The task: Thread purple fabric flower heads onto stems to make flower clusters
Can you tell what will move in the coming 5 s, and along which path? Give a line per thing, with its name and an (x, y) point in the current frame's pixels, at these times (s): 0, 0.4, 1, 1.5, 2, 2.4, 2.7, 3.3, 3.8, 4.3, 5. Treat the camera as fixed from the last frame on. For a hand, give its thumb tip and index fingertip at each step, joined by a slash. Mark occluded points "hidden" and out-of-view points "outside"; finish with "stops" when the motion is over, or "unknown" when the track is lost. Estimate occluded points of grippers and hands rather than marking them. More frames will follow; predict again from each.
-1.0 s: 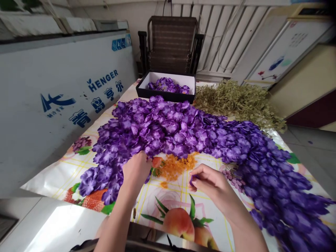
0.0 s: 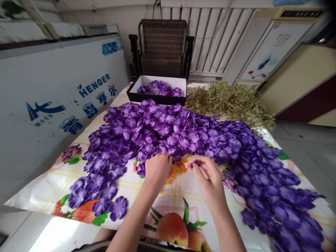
purple flower cluster on green stem: hidden (159, 171) (159, 195) (154, 222) (171, 237) (172, 239) (170, 241) (161, 238) outside outside (200, 250)
small purple flower head with orange center: (195, 164) (204, 163) (205, 194) (222, 195) (202, 220) (202, 205) (200, 204) (196, 224) (202, 215) hidden hidden
large purple fabric flower head: hidden (170, 152) (175, 164) (186, 187) (190, 190) (192, 192) (193, 194) (188, 218) (195, 208) (207, 217) (209, 202)
left hand: (170, 157)/(166, 160) (163, 151)/(163, 153) (167, 161)/(162, 176) (174, 188)/(177, 173) (186, 188)/(177, 209) (187, 192)/(187, 203) (184, 193)/(187, 205) (179, 214)/(188, 215) (194, 227)/(191, 224) (204, 221)/(203, 222) (211, 205)/(206, 208)
right hand: (193, 162)/(192, 162) (201, 161)/(200, 161) (199, 189)/(199, 188) (217, 192)/(213, 189) (200, 210)/(200, 216) (204, 200)/(202, 207) (206, 202)/(202, 210) (195, 215)/(192, 214) (207, 212)/(199, 217) (218, 219)/(210, 224) (220, 205)/(211, 207)

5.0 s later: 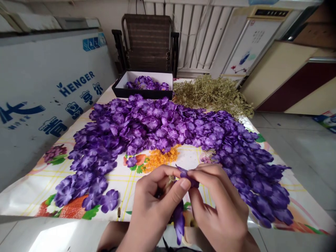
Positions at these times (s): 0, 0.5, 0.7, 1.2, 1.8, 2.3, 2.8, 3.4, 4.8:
purple flower cluster on green stem: (178, 216) (183, 206) (184, 203) (186, 197) (186, 199) (189, 200) (187, 201) (203, 210) (190, 213)
large purple fabric flower head: (187, 176) (189, 171) (190, 168) (191, 165) (192, 168) (194, 167) (191, 170) (204, 174) (193, 173)
left hand: (188, 177)/(186, 183) (187, 171)/(186, 173) (190, 170)/(188, 172) (196, 167)/(188, 173) (191, 163)/(187, 176) (190, 162)/(187, 175) (189, 166)/(187, 175) (210, 180)/(203, 185) (198, 178)/(194, 185)
right hand: (198, 179)/(187, 179) (198, 173)/(190, 170) (197, 171)/(190, 168) (192, 170)/(189, 167) (197, 170)/(188, 168) (200, 168)/(191, 168) (198, 172)/(189, 170) (212, 176)/(204, 173) (202, 176)/(192, 174)

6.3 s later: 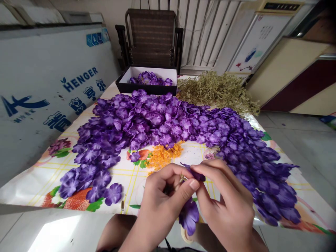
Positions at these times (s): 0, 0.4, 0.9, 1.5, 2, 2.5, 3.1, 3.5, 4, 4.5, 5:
purple flower cluster on green stem: (188, 213) (187, 209) (186, 202) (188, 205) (185, 206) (179, 206) (177, 205) (175, 206) (174, 206) stops
large purple fabric flower head: (194, 172) (193, 170) (190, 165) (194, 168) (192, 171) (188, 171) (184, 166) (181, 163) stops
left hand: (198, 178)/(194, 183) (194, 175)/(193, 179) (193, 169)/(190, 176) (198, 174)/(194, 178) (196, 176)/(191, 183) (189, 173)/(185, 181) (185, 172)/(183, 177) (184, 171)/(181, 178) (183, 171)/(180, 179) stops
right hand: (201, 174)/(191, 171) (201, 171)/(191, 169) (196, 168)/(188, 164) (201, 170)/(191, 167) (196, 173)/(188, 171) (191, 175)/(185, 172) (191, 168)/(182, 165) (188, 166)/(179, 164) stops

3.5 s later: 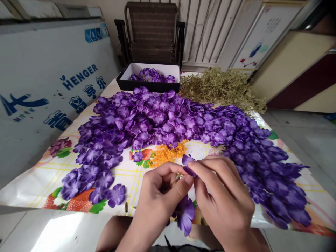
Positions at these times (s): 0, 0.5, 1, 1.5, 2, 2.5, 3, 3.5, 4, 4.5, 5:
purple flower cluster on green stem: (184, 211) (183, 212) (182, 211) (181, 210) (181, 209) (180, 210) (179, 213) (177, 213) (175, 206) (173, 201) (181, 206)
large purple fabric flower head: (190, 165) (189, 165) (188, 165) (187, 164) (186, 164) (185, 164) (184, 165) (182, 167) (180, 168) (180, 166) (186, 159)
left hand: (193, 174)/(189, 181) (192, 174)/(188, 182) (191, 173)/(187, 182) (190, 172)/(187, 181) (191, 172)/(188, 180) (189, 172)/(187, 180) (188, 174)/(186, 181) (186, 174)/(182, 182) (177, 167)/(177, 175) (175, 163)/(176, 171) (186, 168)/(185, 177)
right hand: (198, 168)/(187, 166) (197, 166)/(188, 164) (196, 166)/(186, 164) (196, 166)/(186, 164) (195, 165)/(184, 165) (195, 166)/(183, 164) (193, 166)/(182, 165) (190, 169)/(179, 170) (187, 167)/(176, 164) (184, 172)/(173, 168) (192, 165)/(183, 163)

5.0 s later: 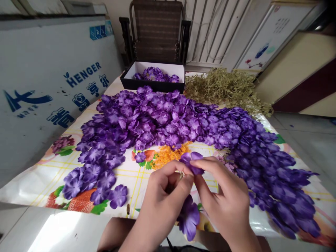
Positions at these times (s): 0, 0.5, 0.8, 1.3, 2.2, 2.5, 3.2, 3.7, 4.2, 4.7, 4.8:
purple flower cluster on green stem: (188, 213) (168, 210) (175, 201) (197, 216) (204, 232) (206, 240) (200, 225) (195, 214) (193, 197) (196, 193) (194, 193)
small purple flower head with orange center: hidden hidden hidden hidden hidden hidden (197, 181) (192, 177) (191, 168) (174, 175) (168, 180)
large purple fabric flower head: (193, 163) (190, 181) (203, 181) (237, 202) (233, 248) (225, 249) (199, 188) (192, 181) (192, 172) (175, 181) (169, 187)
left hand: (193, 172)/(192, 182) (193, 173)/(185, 185) (194, 167)/(186, 181) (202, 189)/(203, 195) (225, 228)/(217, 242) (224, 228)/(207, 240) (208, 194)/(195, 200) (203, 185)/(193, 197) (197, 175)/(194, 173) (184, 184)/(177, 165) (179, 187)/(170, 163)
right hand: (199, 169)/(190, 167) (197, 181)/(192, 193) (205, 179)/(213, 185) (236, 200)/(235, 195) (224, 230)/outside (215, 228)/(234, 251) (210, 189)/(208, 191) (195, 177)/(201, 186) (212, 195)/(199, 174) (222, 210)/(217, 227) (224, 210)/(219, 229)

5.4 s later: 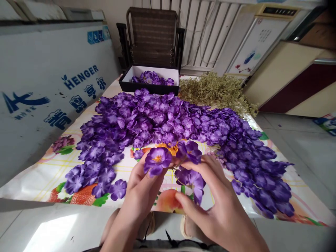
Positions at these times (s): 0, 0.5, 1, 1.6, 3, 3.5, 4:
purple flower cluster on green stem: (180, 167) (196, 177) (193, 173) (192, 173) (202, 169) (191, 166) (199, 172)
left hand: (162, 163)/(165, 157) (177, 171)/(183, 173) (180, 164)/(185, 169) (180, 171)/(182, 169) (185, 171)/(193, 170) (183, 169)/(182, 175) (183, 183)/(192, 176)
right hand: (186, 189)/(184, 174) (186, 173)/(183, 168) (188, 170)/(187, 159) (202, 171)/(203, 154) unknown

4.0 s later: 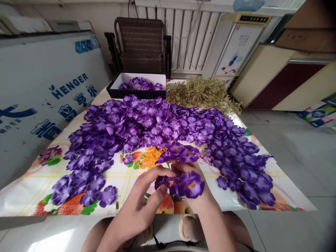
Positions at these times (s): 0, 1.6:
left hand: (164, 184)/(173, 177) (172, 184)/(171, 195)

